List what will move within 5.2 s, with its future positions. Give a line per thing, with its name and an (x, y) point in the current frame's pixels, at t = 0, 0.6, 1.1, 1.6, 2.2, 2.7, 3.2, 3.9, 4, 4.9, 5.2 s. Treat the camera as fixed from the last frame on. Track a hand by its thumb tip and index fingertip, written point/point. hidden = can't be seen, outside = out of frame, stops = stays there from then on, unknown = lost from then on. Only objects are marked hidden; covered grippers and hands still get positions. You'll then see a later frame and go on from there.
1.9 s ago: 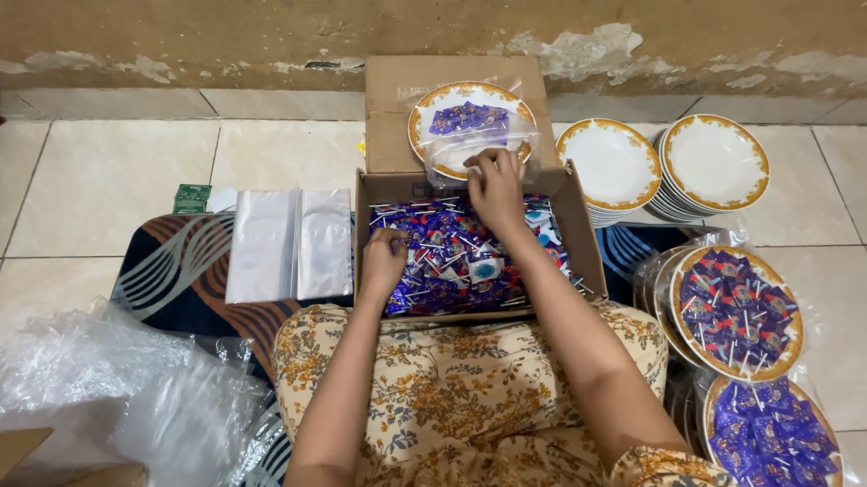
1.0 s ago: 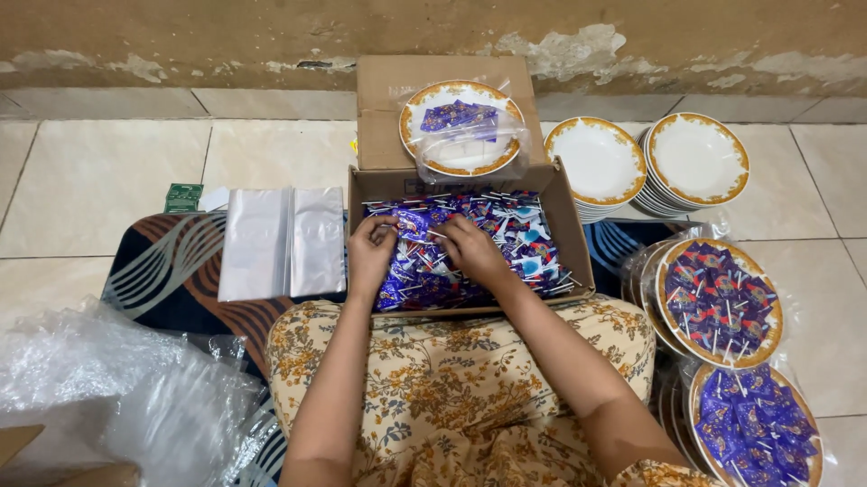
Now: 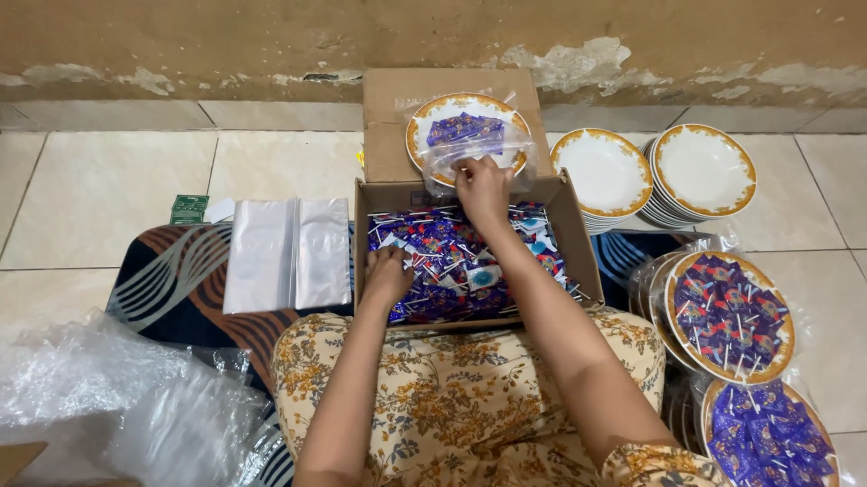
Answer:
purple wrapped lollipop: (451, 152) (440, 133) hidden hidden hidden hidden hidden hidden hidden hidden hidden
purple wrapped lollipop: hidden hidden hidden (426, 240) (450, 255) (423, 240) (480, 181) (478, 127) (478, 127) (478, 119) (478, 118)
left hand: (411, 271)/(409, 262) (415, 279)/(418, 269) (409, 261)/(415, 247) (402, 239)/(397, 229) (432, 261)/(434, 247) (410, 242)/(407, 234) (395, 234)/(401, 232) (399, 236)/(404, 234) stops
right hand: (459, 174)/(455, 171) (446, 171)/(443, 168) (469, 218)/(460, 215) (443, 255)/(437, 238) (443, 253)/(444, 220) (439, 263)/(438, 257) (489, 220)/(489, 217) (488, 150)/(483, 147) (489, 151)/(484, 149) (468, 146)/(476, 133) (462, 148)/(471, 139)

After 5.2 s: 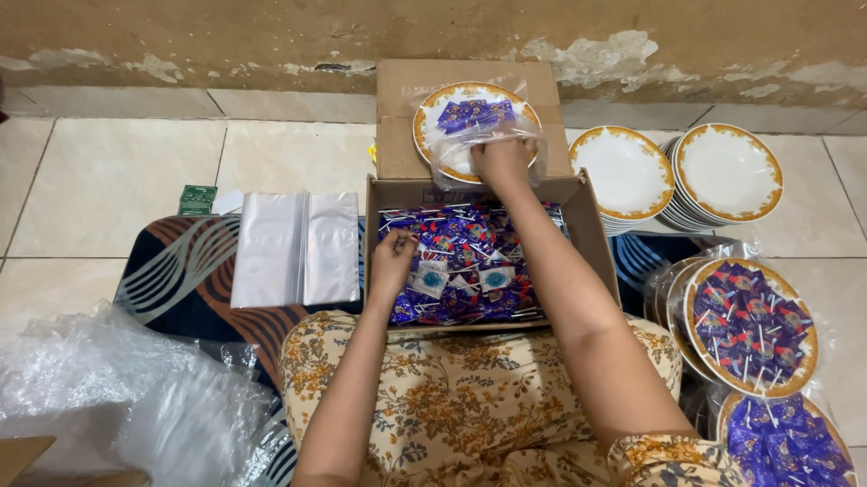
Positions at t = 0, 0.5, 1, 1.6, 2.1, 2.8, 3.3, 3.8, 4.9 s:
purple wrapped lollipop: hidden hidden hidden hidden hidden (460, 267) (434, 242) (500, 175) hidden
left hand: (414, 241)/(419, 237) (412, 244)/(417, 240) (411, 283)/(420, 263) (415, 281)/(421, 267) (415, 262)/(413, 239) (452, 280)/(457, 272) (440, 259)/(435, 238) (436, 270)/(428, 266) (426, 276)/(437, 275)
right hand: (479, 149)/(488, 139) (466, 164)/(460, 158) (470, 263)/(467, 260) (466, 317)/(463, 300) (482, 256)/(481, 245) (463, 269)/(466, 247) (461, 265)/(460, 261) (513, 207)/(513, 191) (485, 210)/(478, 200)

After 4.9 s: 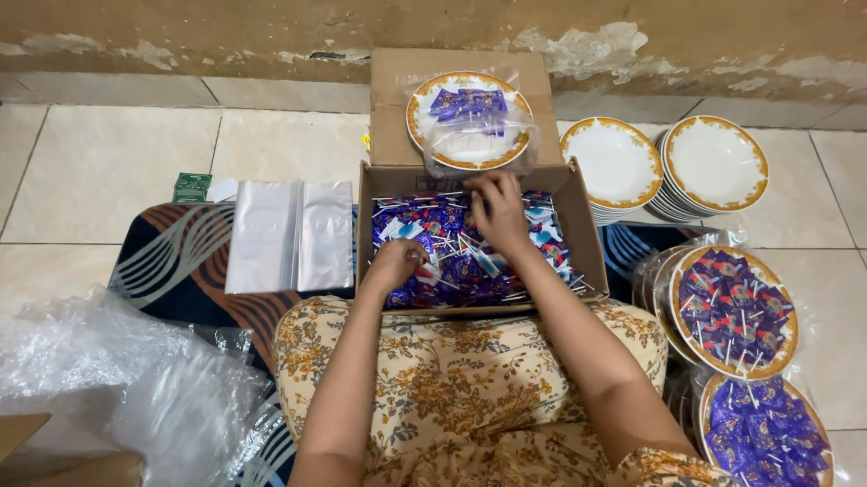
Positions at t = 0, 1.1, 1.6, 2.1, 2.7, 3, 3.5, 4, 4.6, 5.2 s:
purple wrapped lollipop: (423, 253) (481, 172) (471, 122) (456, 114) hidden hidden hidden hidden hidden hidden
purple wrapped lollipop: hidden hidden hidden hidden hidden hidden (436, 237) (459, 183) (488, 121) hidden
left hand: (418, 261)/(428, 260) (408, 249)/(413, 242) (414, 258)/(414, 250) (403, 265)/(410, 236) (411, 277)/(419, 243) (412, 254)/(416, 243) (421, 245)/(432, 234) (413, 248)/(412, 230) (407, 261)/(409, 249) (399, 257)/(400, 253)
right hand: (475, 194)/(469, 184) (503, 203)/(500, 193) (479, 148)/(471, 145) (459, 153)/(466, 145) (470, 226)/(466, 216) (467, 237)/(463, 231) (460, 243)/(448, 238) (490, 201)/(489, 196) (496, 139)/(499, 140) (480, 166)/(475, 156)

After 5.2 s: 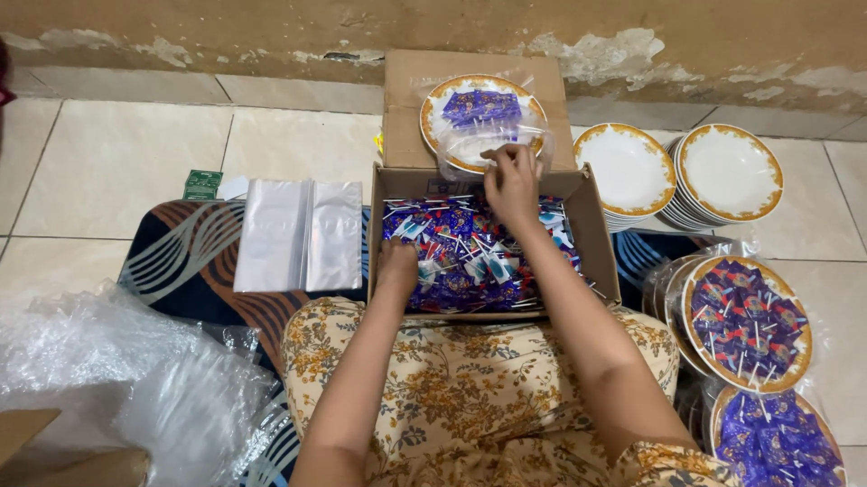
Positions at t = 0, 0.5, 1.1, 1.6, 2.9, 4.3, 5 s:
purple wrapped lollipop: hidden hidden (436, 221) (418, 232) (490, 120) hidden hidden
purple wrapped lollipop: hidden hidden hidden hidden hidden (438, 249) (473, 146)
left hand: (406, 259)/(407, 255) (421, 239)/(424, 231) (430, 240)/(430, 233) (423, 226)/(420, 222) (416, 277)/(412, 258) (425, 226)/(426, 228) (414, 250)/(412, 244)
right hand: (491, 169)/(486, 159) (479, 227)/(474, 221) (452, 248)/(452, 233) (456, 255)/(456, 251) (483, 132)/(488, 136) (461, 239)/(460, 236) (486, 160)/(486, 162)

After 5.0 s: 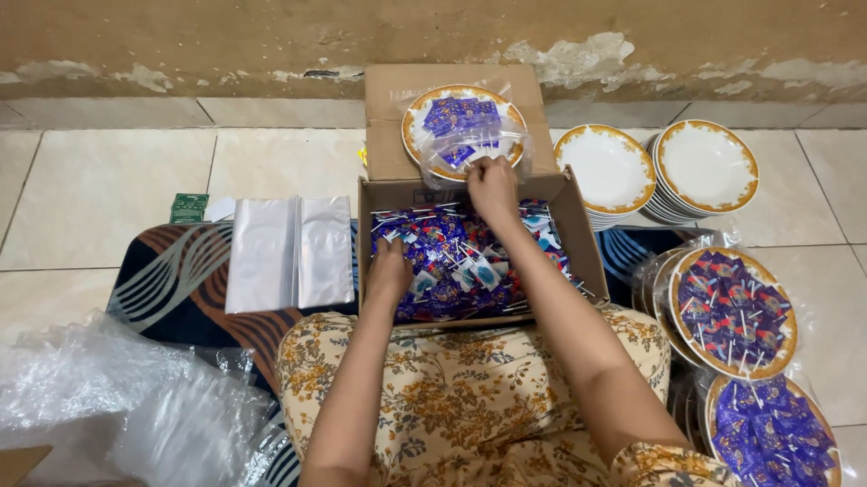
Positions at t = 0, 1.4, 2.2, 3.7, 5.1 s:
purple wrapped lollipop: hidden (430, 233) (427, 243) (485, 128) hidden
left hand: (406, 261)/(404, 255) (423, 256)/(415, 229) (418, 244)/(413, 238) (410, 246)/(413, 240) (410, 241)/(410, 244)
right hand: (471, 169)/(472, 170) (444, 237)/(454, 208) (434, 261)/(442, 235) (484, 147)/(485, 149) (463, 243)/(455, 243)

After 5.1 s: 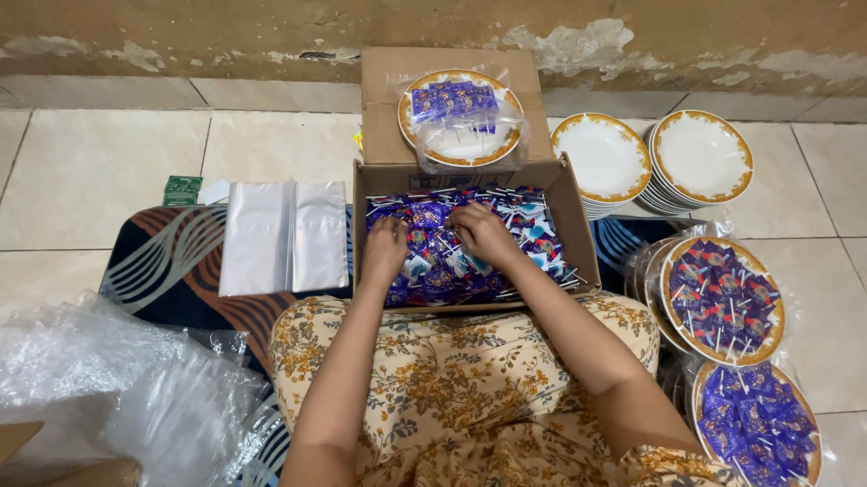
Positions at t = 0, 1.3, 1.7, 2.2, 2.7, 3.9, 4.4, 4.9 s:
purple wrapped lollipop: (428, 216) (472, 149) (445, 146) (457, 150) (448, 141) stops
left hand: (402, 224)/(402, 227) (403, 229)/(401, 223) (408, 235)/(404, 231) (410, 237)/(407, 235) (411, 243)/(408, 241) (403, 251)/(405, 239) (428, 237)/(430, 236) (410, 215)/(408, 208)
right hand: (455, 227)/(447, 226) (513, 151)/(513, 147) (468, 152)/(459, 148) (483, 150)/(481, 150) (466, 151)/(462, 148) (459, 231)/(456, 229) (474, 231)/(468, 224) (453, 231)/(450, 220)

